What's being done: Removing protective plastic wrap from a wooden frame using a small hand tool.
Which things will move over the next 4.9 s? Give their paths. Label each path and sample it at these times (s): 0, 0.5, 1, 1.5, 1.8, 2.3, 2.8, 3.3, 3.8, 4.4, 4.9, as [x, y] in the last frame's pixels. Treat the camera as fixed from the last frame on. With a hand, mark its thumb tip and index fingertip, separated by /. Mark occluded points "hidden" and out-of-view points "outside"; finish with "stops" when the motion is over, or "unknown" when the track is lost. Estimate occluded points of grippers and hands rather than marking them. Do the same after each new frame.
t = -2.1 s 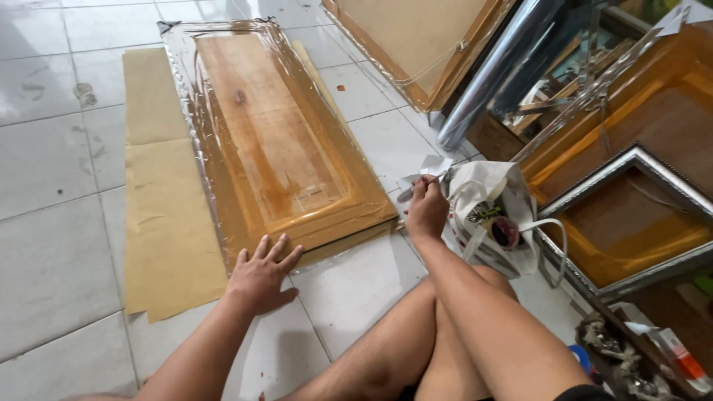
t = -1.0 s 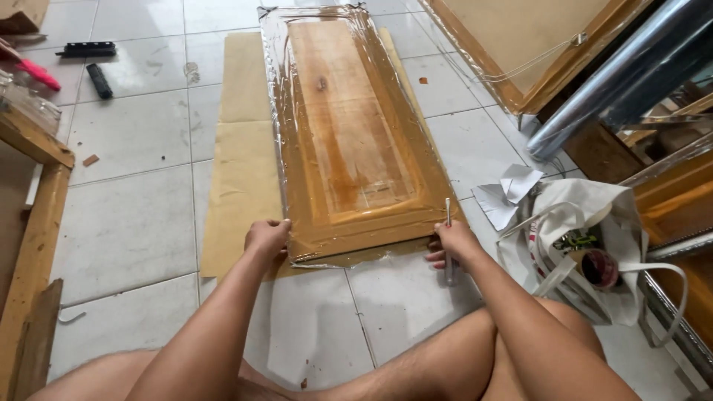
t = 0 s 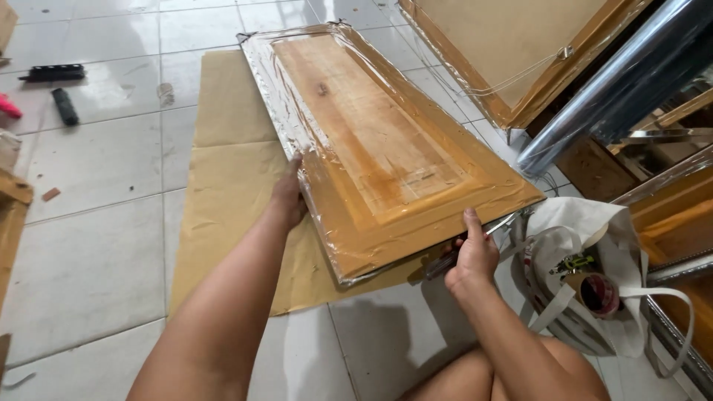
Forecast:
long plastic-wrapped wooden frame: [359, 123] [343, 118] [269, 165] [271, 164] [276, 154] [273, 157] [280, 171] stops
red-handled screwdriver: [455, 254] [471, 240] [469, 205] [449, 259] [468, 235] [488, 215] [518, 225] [521, 288] [518, 292] [514, 292] [505, 295]
left hand: [302, 150]/[306, 166] [299, 147]/[304, 155] [278, 216]/[269, 224] [305, 225]/[295, 229] [289, 205]/[276, 206] [308, 214]/[298, 212] [317, 239]/[328, 254] [446, 313]/[452, 281] [467, 299]/[454, 257] stops
right hand: [465, 211]/[469, 228] [473, 200]/[483, 205] [446, 193]/[443, 193] [431, 245]/[438, 263] [449, 221]/[460, 224] [470, 205]/[473, 210] [514, 225]/[511, 231] [523, 294]/[515, 279] [527, 297]/[513, 284] [523, 300]/[512, 292] [512, 302]/[500, 288]

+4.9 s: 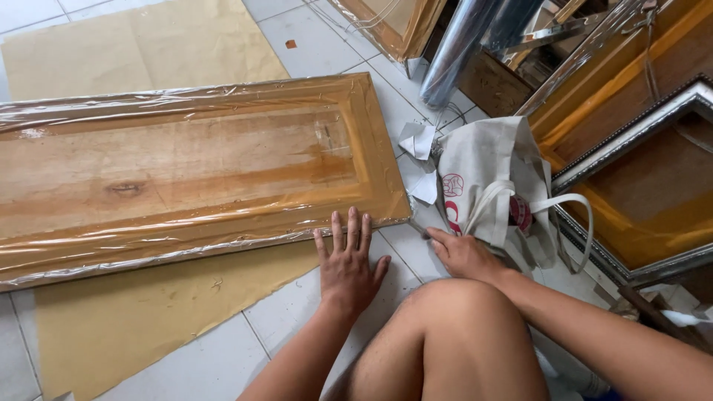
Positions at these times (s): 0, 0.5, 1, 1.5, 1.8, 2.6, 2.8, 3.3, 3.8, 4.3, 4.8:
red-handled screwdriver: [430, 237] [462, 216] [413, 230] [405, 229] [405, 233] [380, 210] [383, 232] [375, 236] stops
left hand: [388, 258]/[367, 217] [388, 259]/[363, 215] [386, 259]/[364, 214] [385, 260]/[365, 215] [387, 260]/[366, 216] [312, 283]/[297, 238] [327, 289]/[300, 237] [328, 284]/[300, 236] [329, 275]/[302, 230] stops
right hand: [436, 242]/[424, 231] [461, 192]/[456, 209] [423, 232]/[409, 228] [409, 230]/[401, 233] [407, 230]/[402, 245] [376, 219]/[379, 213] [383, 231]/[388, 238] [376, 235]/[385, 244] [377, 236]/[390, 249] [378, 235]/[390, 248] [374, 231]/[385, 256]

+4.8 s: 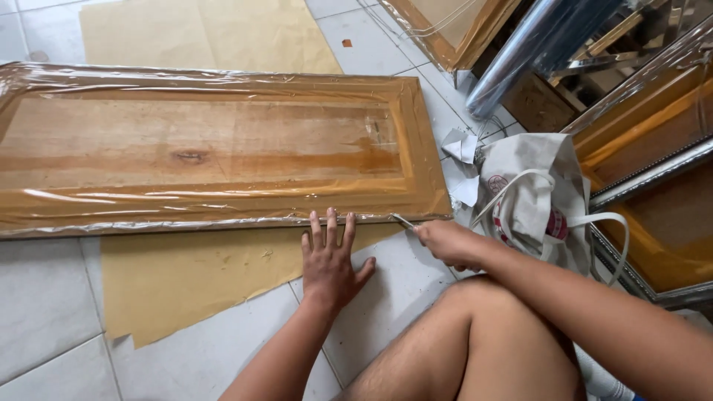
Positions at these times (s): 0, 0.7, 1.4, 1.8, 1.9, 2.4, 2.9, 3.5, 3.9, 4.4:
red-handled screwdriver: [417, 229] [394, 224] [374, 236] [370, 241] [377, 237] [381, 228] [370, 234] [379, 232] [375, 230] [371, 203]
right hand: [420, 224]/[426, 248] [397, 227]/[397, 229] [374, 238]/[381, 250] [364, 231]/[368, 248] [364, 214]/[364, 233] [384, 225]/[389, 239] [370, 227]/[373, 251] [377, 231]/[390, 242] [373, 229]/[386, 244] [365, 215]/[368, 209]

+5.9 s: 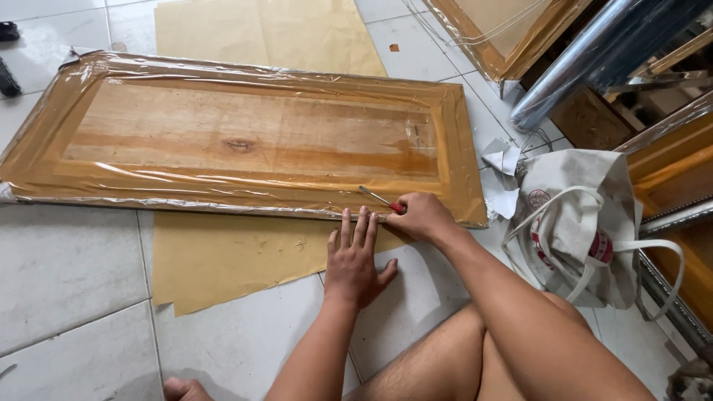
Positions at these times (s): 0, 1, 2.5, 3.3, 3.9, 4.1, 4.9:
red-handled screwdriver: [396, 207] [405, 196] [480, 193] [460, 208] [464, 200] stops
right hand: [391, 219]/[395, 219] [393, 205]/[406, 216] [479, 208]/[485, 213] [459, 216]/[461, 217] stops

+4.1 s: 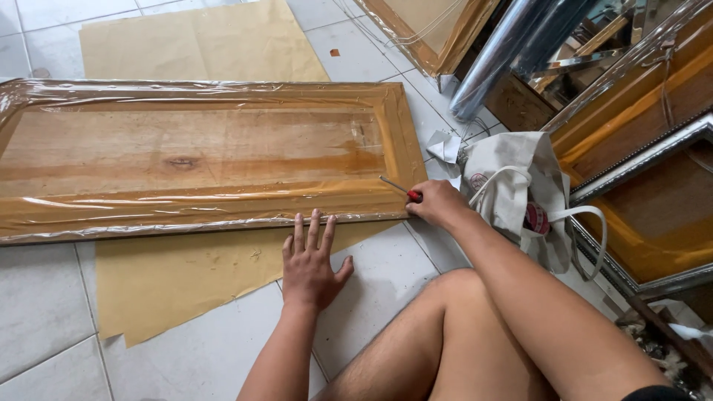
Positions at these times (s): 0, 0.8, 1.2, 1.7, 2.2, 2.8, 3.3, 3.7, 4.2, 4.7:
red-handled screwdriver: [411, 195] [409, 194] [406, 199] [407, 175] [402, 207] [439, 185] [434, 196] [433, 194] [437, 188] [438, 192]
right hand: [409, 207]/[414, 206] [405, 208]/[410, 208] [408, 210]/[415, 214] [397, 174]/[408, 193] [403, 218]/[409, 216] [430, 197]/[436, 196] [437, 215]/[432, 207] [438, 213]/[432, 206] [425, 207]/[430, 200] [431, 211]/[436, 205]

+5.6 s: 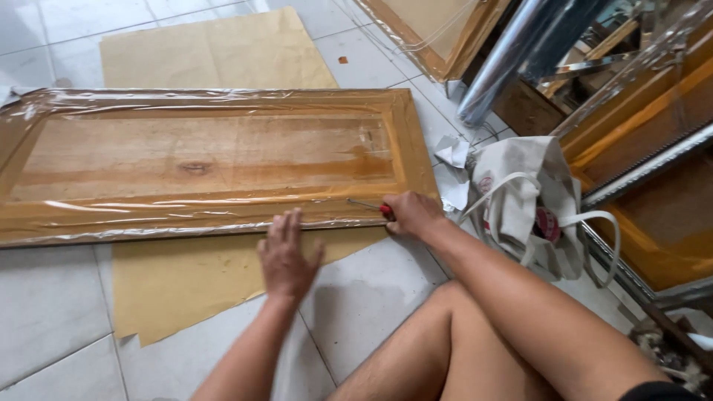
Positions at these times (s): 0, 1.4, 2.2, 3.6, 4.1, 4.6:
long plastic-wrapped wooden frame: [212, 157] [224, 168] [219, 170] stops
red-handled screwdriver: [383, 209] [420, 200] [404, 199] [416, 193] [409, 191] [413, 188]
left hand: [319, 245]/[300, 210] [281, 253]/[287, 226] [304, 280]/[290, 235] [301, 269]/[288, 233] stops
right hand: [386, 227]/[389, 213] [416, 207]/[413, 200] [397, 214]/[404, 213] [407, 209]/[412, 205] [407, 208]/[413, 207] [406, 200]/[413, 200]

